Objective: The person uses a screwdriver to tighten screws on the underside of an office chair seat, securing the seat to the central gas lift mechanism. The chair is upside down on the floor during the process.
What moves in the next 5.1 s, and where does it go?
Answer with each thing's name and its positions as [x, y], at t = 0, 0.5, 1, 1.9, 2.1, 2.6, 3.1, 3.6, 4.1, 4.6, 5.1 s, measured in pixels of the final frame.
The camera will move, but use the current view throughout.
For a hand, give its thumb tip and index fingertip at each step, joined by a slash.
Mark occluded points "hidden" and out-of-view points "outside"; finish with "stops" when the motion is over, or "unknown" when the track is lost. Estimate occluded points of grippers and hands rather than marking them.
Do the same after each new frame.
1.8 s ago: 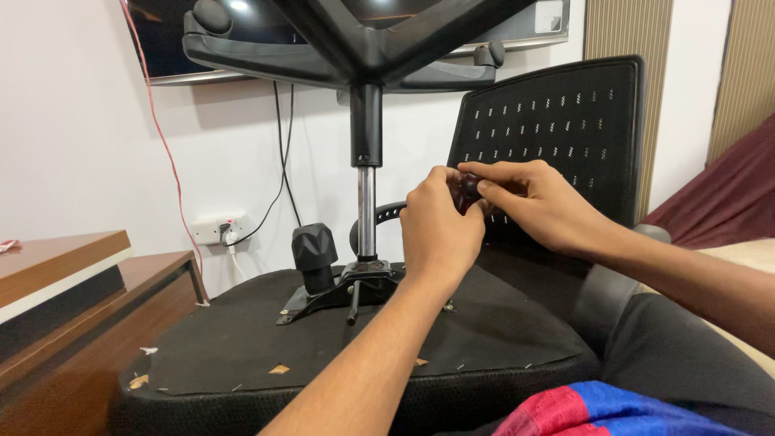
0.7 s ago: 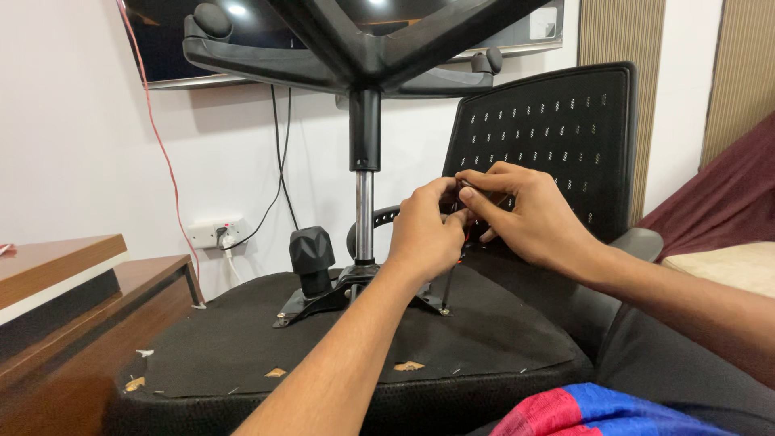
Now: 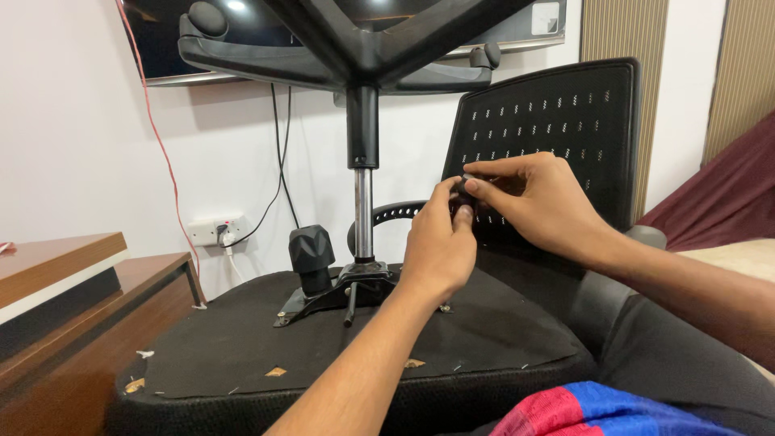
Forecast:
left hand: [467, 204]/[460, 179] [474, 202]/[458, 190] [470, 204]/[461, 190] [473, 205]/[456, 193] [470, 204]/[458, 193] [470, 205]/[461, 186] [473, 207]/[456, 199] [473, 207]/[457, 202] [468, 209]/[465, 195] [470, 205]/[456, 198] [478, 209]/[459, 204]
right hand: [475, 186]/[470, 170] [469, 192]/[459, 174] [467, 195]/[457, 169] [464, 194]/[445, 176] [462, 192]/[445, 174] [468, 193]/[454, 171] [463, 192]/[456, 173] [469, 193]/[452, 178] [468, 194]/[458, 175] [468, 197]/[456, 165] [465, 189]/[447, 174]

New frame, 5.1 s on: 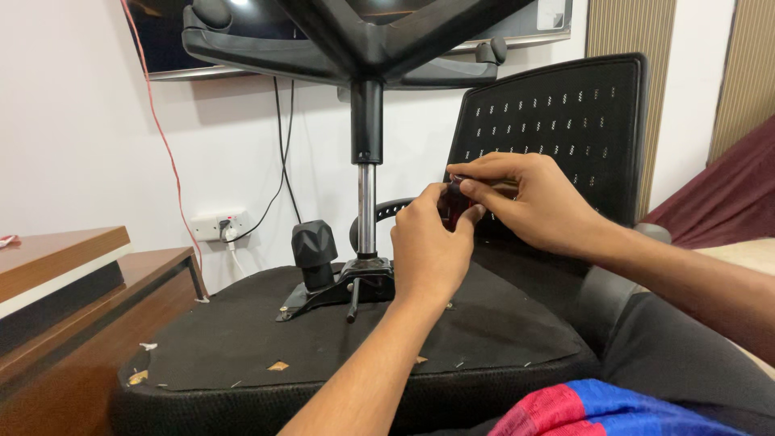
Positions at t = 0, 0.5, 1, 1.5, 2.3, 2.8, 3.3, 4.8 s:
red and black screwdriver: [452, 212] [455, 206] [464, 208] [479, 227] [554, 304] [533, 262] [520, 250] [475, 223]
black office chair seat with gas lift and wheeled base: [367, 268] [367, 268] [367, 268] [367, 268] [367, 265] [381, 263] [401, 263] [426, 264]
left hand: [479, 206]/[460, 201] [464, 210]/[460, 201] [468, 217]/[445, 183] [320, 223]/[314, 214] [331, 417]/[347, 336] [361, 398]/[381, 342] [452, 405]/[456, 378] [429, 326]/[409, 318]
right hand: [466, 186]/[448, 171] [463, 192]/[452, 171] [470, 194]/[463, 170] [517, 170]/[505, 189] [477, 283]/[487, 294] [500, 227]/[492, 245] [486, 196]/[481, 209] [480, 177]/[497, 171]

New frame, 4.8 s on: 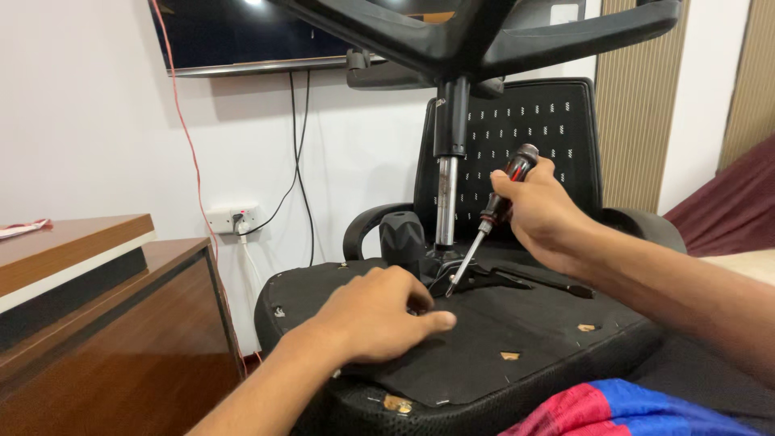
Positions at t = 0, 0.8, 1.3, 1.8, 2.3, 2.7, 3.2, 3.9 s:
red and black screwdriver: [488, 222] [463, 241] [458, 231] [456, 240] [447, 241] [436, 238] stops
left hand: [450, 324]/[424, 316] [423, 316]/[419, 310] [423, 314]/[424, 310] [423, 316]/[421, 309] [421, 305]/[421, 300] [410, 291]/[411, 287] [425, 308]/[413, 303] [425, 310]/[420, 302]
right hand: [495, 176]/[511, 171] [450, 250]/[459, 232] [446, 240]/[459, 211] [444, 249]/[460, 223] [434, 262]/[438, 227] [422, 267]/[420, 268] [420, 275]/[419, 281] [422, 274]/[417, 279]

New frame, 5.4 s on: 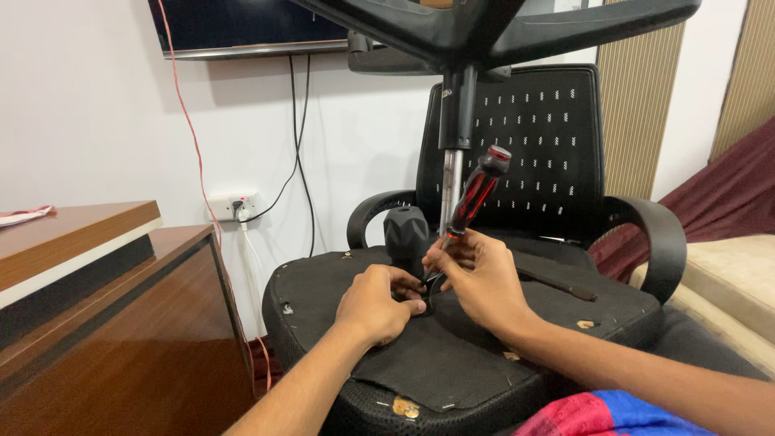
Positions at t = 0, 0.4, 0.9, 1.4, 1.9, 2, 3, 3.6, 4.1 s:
red and black screwdriver: [459, 225] [455, 222] [459, 224] [446, 228] [439, 227] [434, 227] [433, 225] stops
left hand: [424, 307]/[420, 292] [428, 308]/[412, 308] [421, 306]/[420, 305] [423, 311]/[412, 305] [425, 307]/[415, 301] [424, 307]/[415, 301] [417, 295]/[414, 291] [425, 296]/[410, 293] [417, 292]/[417, 293]
right hand: [432, 250]/[434, 254] [433, 253]/[434, 260] [437, 250]/[436, 252] [424, 260]/[424, 265] [426, 261]/[423, 260] [426, 261]/[419, 257] [418, 264]/[419, 265] [420, 267]/[421, 266] [418, 259]/[414, 259]

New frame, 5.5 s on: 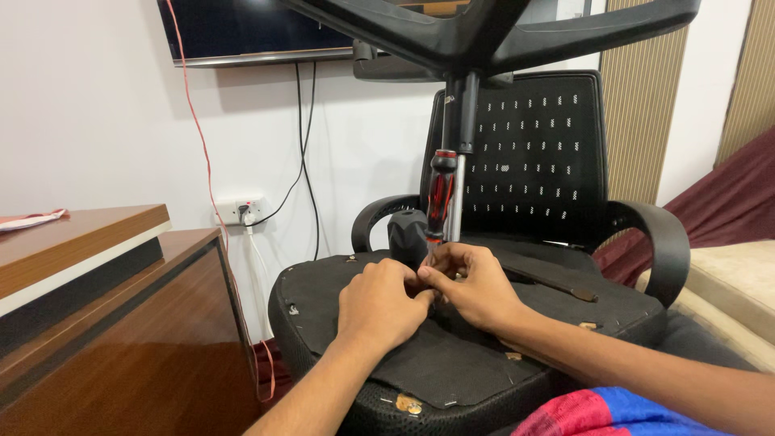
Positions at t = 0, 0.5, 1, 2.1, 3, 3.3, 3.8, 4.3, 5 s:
red and black screwdriver: [436, 230] [430, 233] [437, 235] [470, 233] [452, 232] [446, 232] [429, 231] [437, 233] [445, 231]
left hand: [430, 295]/[418, 296] [420, 294]/[421, 297] [427, 303]/[416, 304] [430, 309]/[419, 310] [415, 285]/[410, 289] [415, 300]/[417, 300] [422, 307]/[415, 302] [425, 307]/[411, 302] [428, 313]/[421, 308]
right hand: [424, 271]/[425, 274] [425, 269]/[420, 261] [423, 275]/[424, 274] [442, 251]/[437, 258] [436, 256]/[435, 265] [429, 262]/[427, 268] [424, 271]/[416, 266] [422, 271]/[426, 274] [429, 266]/[429, 270]

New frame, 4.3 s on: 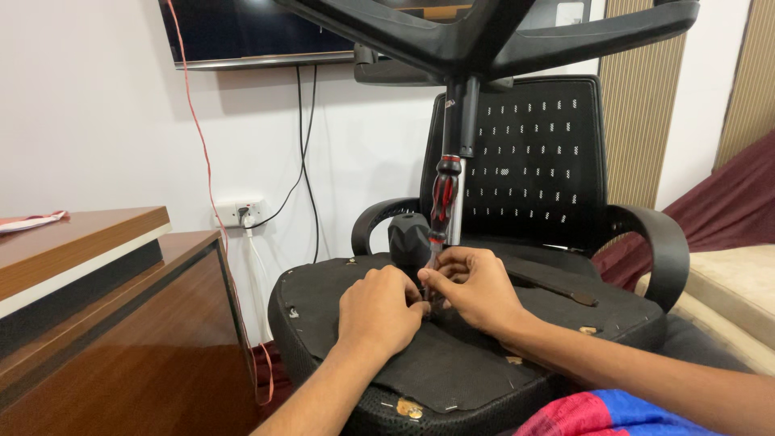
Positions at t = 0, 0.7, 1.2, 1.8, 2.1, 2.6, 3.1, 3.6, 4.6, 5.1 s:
left hand: [425, 309]/[412, 304] [429, 315]/[421, 310] [424, 311]/[416, 308] [420, 315]/[410, 313] [422, 317]/[412, 314] [412, 316]/[414, 314] [401, 302]/[406, 297] [405, 307]/[415, 298] [416, 311]/[415, 290] [418, 312]/[416, 284]

